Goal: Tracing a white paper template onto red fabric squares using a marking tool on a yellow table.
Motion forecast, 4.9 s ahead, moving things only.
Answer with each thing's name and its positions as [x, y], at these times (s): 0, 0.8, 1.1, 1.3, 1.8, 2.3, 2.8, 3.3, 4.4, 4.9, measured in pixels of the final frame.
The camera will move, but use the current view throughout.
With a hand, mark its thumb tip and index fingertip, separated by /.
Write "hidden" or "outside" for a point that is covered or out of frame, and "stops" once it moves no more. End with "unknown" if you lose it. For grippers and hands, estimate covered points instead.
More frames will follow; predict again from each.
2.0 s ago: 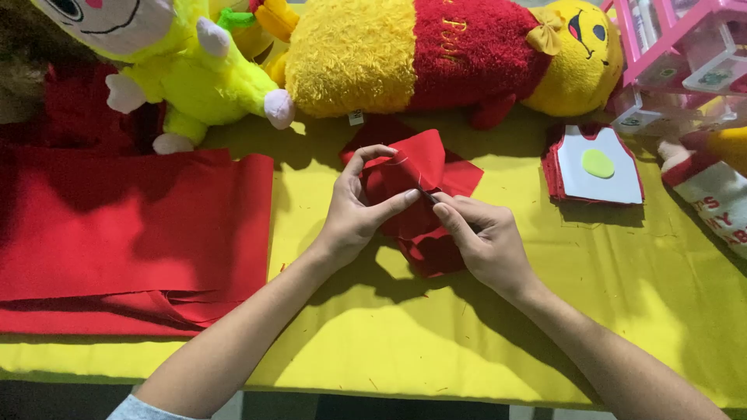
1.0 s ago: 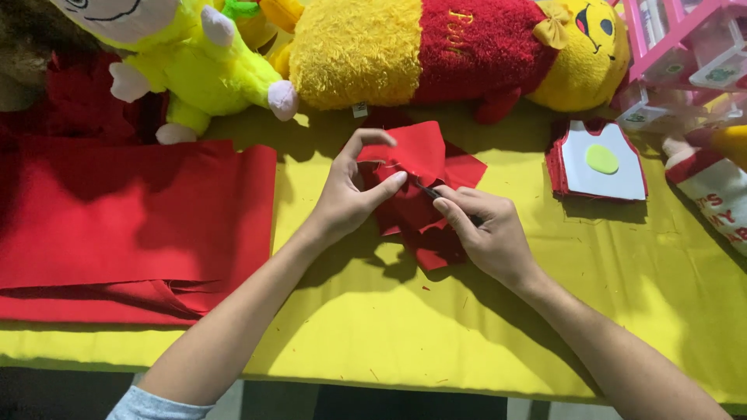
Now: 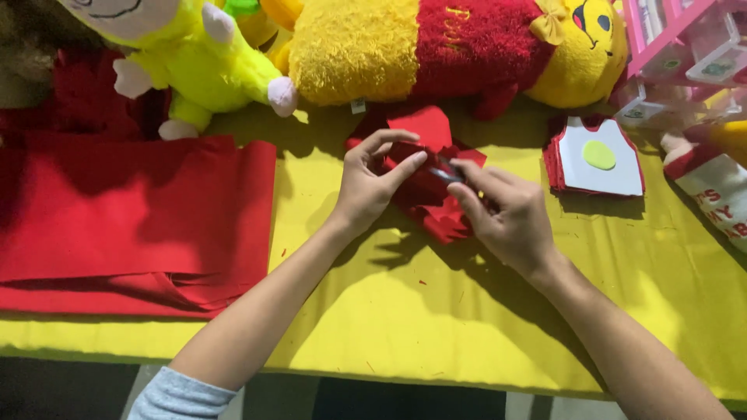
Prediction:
left hand: [425, 156]/[420, 131] [428, 171]/[427, 145] [429, 172]/[428, 145] [428, 172]/[428, 144] [428, 172]/[425, 142] [429, 175]/[425, 141] [428, 174]/[426, 140] [429, 171]/[424, 137] [435, 172]/[427, 138] [425, 164]/[417, 129]
right hand: [453, 188]/[453, 164] [455, 180]/[445, 168] [454, 182]/[444, 168] [453, 182]/[444, 170] [454, 182]/[443, 171] [453, 185]/[443, 173] [453, 184]/[442, 173] [452, 182]/[439, 171] stops

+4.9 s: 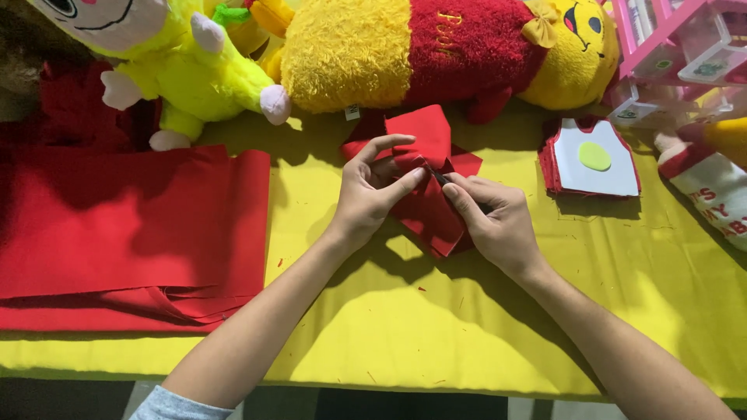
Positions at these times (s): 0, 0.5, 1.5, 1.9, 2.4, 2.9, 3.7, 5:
small red fabric piece: [423, 173] [425, 181] [425, 183] [428, 184] [428, 187] [419, 176] [417, 182] [417, 186]
left hand: [423, 171]/[413, 136] [430, 177]/[419, 140] [432, 181]/[423, 143] [432, 182]/[426, 143] [435, 186]/[429, 144] [404, 154]/[402, 130] [416, 184]/[417, 149] [423, 196]/[426, 152]
right hand: [445, 187]/[433, 175] [445, 189]/[434, 175] [447, 188]/[436, 175] [446, 188]/[434, 174] [442, 189]/[431, 179] [450, 183]/[440, 171] [458, 188]/[460, 227] [452, 188]/[453, 219]

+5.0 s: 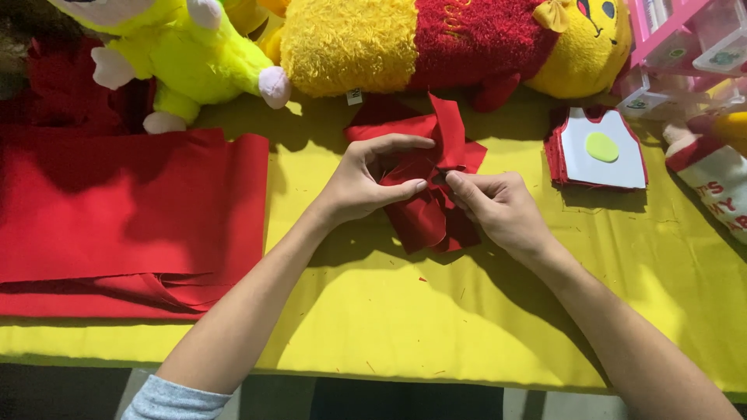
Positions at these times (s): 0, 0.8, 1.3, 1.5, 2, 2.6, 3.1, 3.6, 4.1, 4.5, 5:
small red fabric piece: [420, 174] [423, 171] [424, 173] [422, 174] [420, 174] [435, 177] [430, 181] [422, 170] [403, 159] stops
small dark thread snips: [442, 176] [444, 174] [443, 174] [443, 177] [461, 159] [477, 181] [497, 152] [478, 175] [442, 180] [450, 169] [451, 170]
left hand: [427, 185]/[431, 139] [428, 183]/[432, 134] [430, 186]/[436, 138] [430, 187]/[435, 138] [420, 161]/[410, 124] [440, 208]/[434, 111] [427, 183]/[399, 93] [439, 195]/[426, 150] [418, 147]/[408, 139] [419, 149]/[409, 134] [427, 165]/[417, 153]
right hand: [455, 178]/[456, 210] [457, 179]/[441, 177] [453, 177]/[436, 184] [451, 178]/[434, 179] [473, 162]/[446, 167] [463, 182]/[451, 173] [478, 157]/[473, 165] [452, 170]/[452, 175] [447, 177]/[436, 184] [458, 169]/[451, 202] [460, 170]/[467, 209]

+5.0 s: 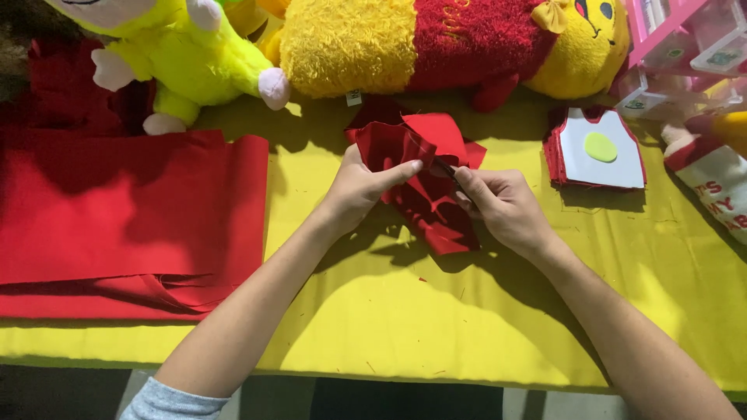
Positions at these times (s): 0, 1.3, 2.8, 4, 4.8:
left hand: [427, 166]/[416, 153] [437, 172]/[422, 164] [440, 177]/[423, 172] [437, 172]/[424, 170] [443, 177]/[433, 174]
right hand: [460, 170]/[466, 210] [458, 181]/[442, 178] [449, 182]/[441, 170] [449, 178]/[436, 169] [449, 177]/[435, 171]

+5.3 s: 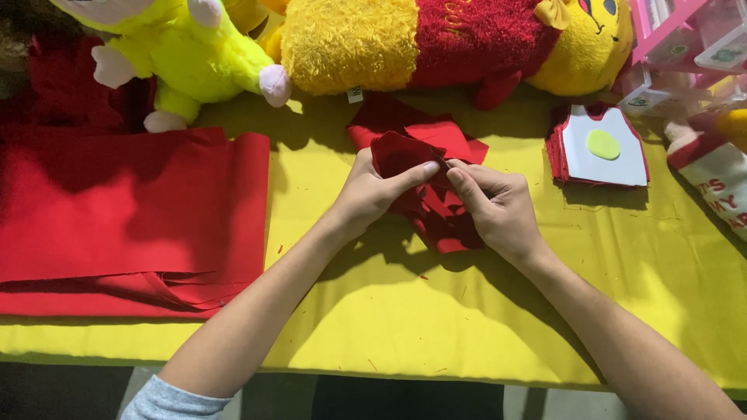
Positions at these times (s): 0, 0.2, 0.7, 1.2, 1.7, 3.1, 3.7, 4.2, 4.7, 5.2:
left hand: [442, 167]/[433, 167] [440, 167]/[432, 166] [440, 167]/[432, 164] [445, 171]/[436, 169] [445, 175]/[435, 171] [435, 162]/[434, 145] [436, 163]/[436, 147] [436, 163]/[435, 149] [435, 164]/[435, 148] [436, 162]/[435, 154]
right hand: [456, 176]/[444, 171] [453, 172]/[438, 169] [455, 170]/[440, 186] [454, 170]/[436, 170] [454, 175]/[438, 178] [455, 175]/[447, 158] stops

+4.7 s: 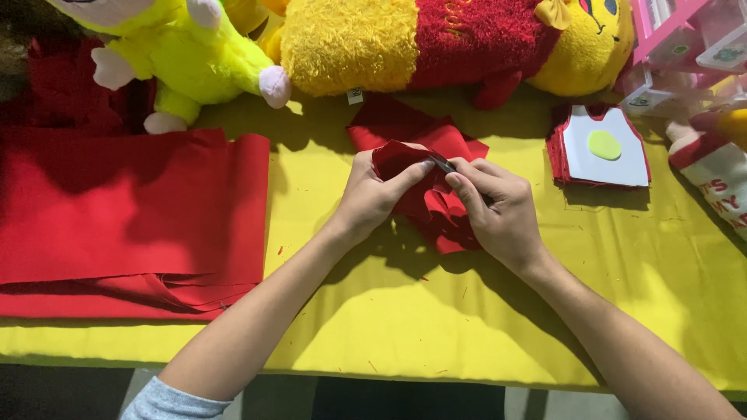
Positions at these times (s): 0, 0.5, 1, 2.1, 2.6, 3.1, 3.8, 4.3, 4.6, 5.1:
small red fabric piece: [413, 173] [413, 172] [415, 172] [414, 172] [415, 174] [416, 175] [421, 173] [461, 202] [409, 138] [451, 164]
small dark thread snips: [444, 165] [445, 164] [445, 163] [444, 163] [444, 163] [445, 164] [470, 167] [492, 149] [496, 168] hidden
left hand: [435, 163]/[434, 148] [436, 162]/[435, 154] [439, 165]/[434, 165] [437, 160]/[433, 162] [442, 162]/[437, 163] [441, 163]/[437, 162] [435, 152]/[437, 153] [452, 198]/[454, 185] [385, 127]/[360, 113] [439, 170]/[450, 143]
right hand: [451, 174]/[440, 159] [452, 175]/[442, 158] [452, 176]/[442, 160] [451, 174]/[437, 165] [453, 175]/[440, 165] [453, 175]/[440, 168] [451, 173]/[455, 156] [476, 151]/[479, 149] [467, 156]/[471, 131] [485, 149]/[484, 138]

